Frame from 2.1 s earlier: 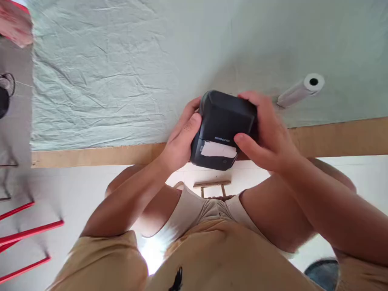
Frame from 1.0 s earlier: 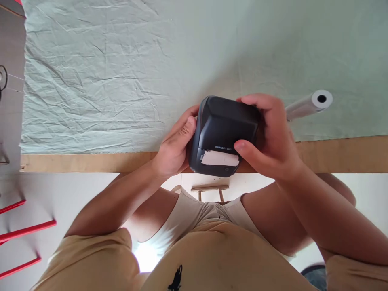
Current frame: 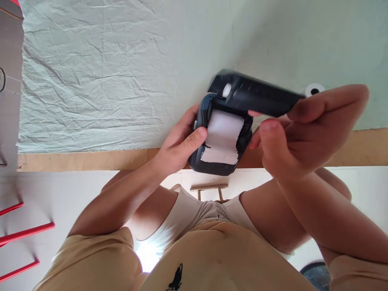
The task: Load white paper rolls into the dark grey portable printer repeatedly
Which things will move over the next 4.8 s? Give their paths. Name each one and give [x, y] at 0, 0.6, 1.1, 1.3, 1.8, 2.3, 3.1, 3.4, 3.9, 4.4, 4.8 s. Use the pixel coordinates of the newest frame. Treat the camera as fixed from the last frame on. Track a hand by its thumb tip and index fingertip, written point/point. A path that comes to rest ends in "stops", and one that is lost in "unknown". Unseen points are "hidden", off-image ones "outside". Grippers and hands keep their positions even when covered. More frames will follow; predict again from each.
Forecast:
dark grey portable printer: [226, 128] [225, 124] [227, 122] [226, 122] [225, 122] [225, 123] [223, 123] [224, 121] [226, 122] [222, 135] [219, 136]
thin white paper roll with wide core: [224, 129] [228, 131] [301, 100] [290, 109] [259, 110] stops
thick white paper roll with narrow core: [313, 92] [313, 92] [313, 92] [313, 92] [313, 92] [293, 96] [217, 126] [219, 134] [222, 135] hidden hidden
left hand: [195, 133]/[218, 111] [208, 133]/[221, 118] [192, 130]/[212, 115] [196, 129]/[212, 115] [196, 133]/[214, 114] [191, 132]/[214, 111] [189, 147]/[214, 112] [195, 139]/[214, 113] [212, 150]/[204, 95] [208, 172]/[204, 97] [208, 144]/[215, 121]
right hand: [255, 119]/[286, 135] [231, 135]/[220, 128] [273, 101]/[278, 98] [249, 112]/[264, 109] [294, 114]/[309, 83] [266, 112]/[315, 64] [228, 118]/[227, 136] [218, 147]/[216, 144] [260, 134]/[259, 111] unknown

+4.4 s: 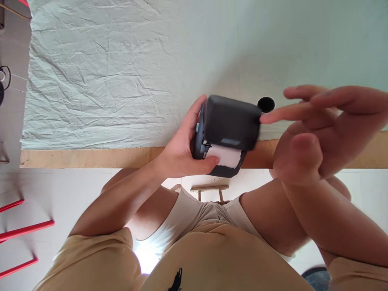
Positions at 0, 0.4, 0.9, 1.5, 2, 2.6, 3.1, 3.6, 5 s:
dark grey portable printer: [226, 134] [223, 135] [222, 129] [221, 131] [231, 121] [226, 121] stops
thin white paper roll with wide core: [265, 107] [265, 107] [265, 107] [265, 107] [265, 107] [265, 107] [265, 107] [265, 107] [274, 108]
thick white paper roll with narrow core: hidden hidden hidden hidden [229, 134] [241, 136] [353, 80] [348, 77] [314, 83]
left hand: [211, 171]/[208, 97] [212, 142]/[218, 120] [180, 117]/[218, 109] [182, 105]/[217, 123] [204, 131]/[220, 129] [202, 129]/[221, 129] [201, 124]/[221, 126] [204, 127]/[218, 128] [203, 126]/[218, 128]

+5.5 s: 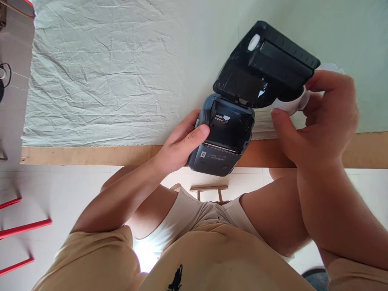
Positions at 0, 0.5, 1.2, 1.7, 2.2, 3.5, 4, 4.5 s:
dark grey portable printer: [228, 121] [228, 121] [223, 125] [225, 125] [225, 120] [222, 133] [220, 129] [221, 128]
thin white paper roll with wide core: [291, 100] [262, 127] [231, 115] [230, 117] [220, 132] hidden hidden hidden
left hand: [203, 125]/[221, 126] [199, 125]/[222, 123] [202, 131]/[220, 126] [207, 131]/[219, 127] [207, 137]/[216, 106] [200, 138]/[212, 101] [174, 96]/[213, 111] [192, 111]/[212, 128]
right hand: [266, 115]/[287, 80] [244, 135]/[259, 134] [235, 114]/[224, 127] [225, 123]/[226, 128] [209, 149]/[215, 159] [220, 139]/[226, 102] [222, 148]/[233, 90] [222, 147]/[240, 95]

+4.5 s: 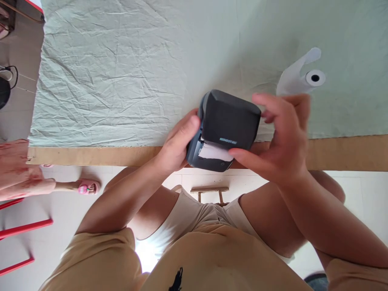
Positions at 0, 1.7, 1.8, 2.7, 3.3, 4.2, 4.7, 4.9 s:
dark grey portable printer: [223, 130] [228, 122] stops
thin white paper roll with wide core: hidden [308, 103] [300, 109] [268, 112] stops
thick white paper roll with narrow core: [303, 82] [303, 82] [303, 82] [305, 85] [300, 93] [308, 90] [263, 130] [239, 125]
left hand: [196, 113]/[214, 130] [203, 118]/[218, 126] [204, 120]/[217, 126] [203, 119]/[219, 126] [205, 122]/[218, 128] [206, 121]/[218, 127] [206, 124]/[219, 126] [207, 128]/[219, 127]
right hand: [224, 149]/[243, 99] [263, 113]/[273, 107] [259, 112]/[271, 110] [281, 105]/[300, 74] [276, 113]/[287, 83] [277, 109]/[303, 72] [250, 133]/[248, 117] [239, 121]/[237, 127]

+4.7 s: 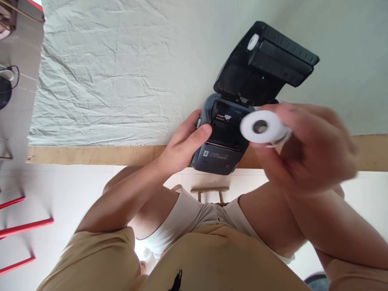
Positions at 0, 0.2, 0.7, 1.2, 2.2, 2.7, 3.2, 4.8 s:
dark grey portable printer: [229, 121] [229, 122] [227, 120] [231, 121] [224, 131] [221, 129] [227, 126] [230, 121]
thick white paper roll with narrow core: [264, 128] [240, 123] [221, 131] [227, 138] hidden hidden [227, 133] [337, 86]
left hand: [206, 123]/[220, 125] [207, 127]/[220, 126] [208, 133]/[215, 105] [219, 153]/[213, 91] [200, 129]/[219, 108] [179, 95]/[207, 130] [203, 129]/[221, 125] [203, 124]/[219, 124]
right hand: [251, 132]/[249, 115] [240, 120]/[238, 126] [217, 158]/[212, 153] [266, 129]/[277, 87] [226, 139]/[264, 159] [222, 149]/[244, 161] unknown

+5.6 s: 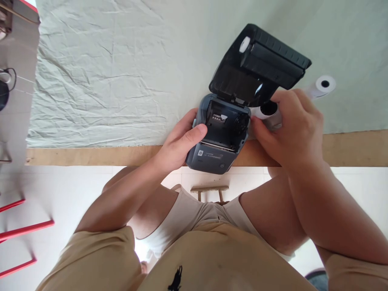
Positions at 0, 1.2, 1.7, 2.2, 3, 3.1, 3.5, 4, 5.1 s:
dark grey portable printer: [226, 120] [224, 121] [224, 121] [225, 118] [222, 132] [220, 132] [219, 132] [219, 130] [226, 119]
thin white paper roll with wide core: [268, 112] [233, 121] [222, 126] [220, 132] hidden hidden hidden hidden [223, 130]
left hand: [196, 120]/[215, 124] [198, 127]/[217, 124] [201, 127]/[217, 121] [211, 146]/[207, 91] [201, 157]/[205, 92] [201, 150]/[206, 94] [206, 136]/[210, 103] [170, 104]/[212, 124] [201, 126]/[214, 123]
right hand: [256, 117]/[257, 98] [232, 126]/[230, 124] [231, 123]/[225, 135] [237, 148]/[227, 138] [233, 138]/[231, 102] [223, 141]/[225, 102] [220, 144]/[224, 104] [223, 147]/[232, 93] [218, 135]/[224, 105]

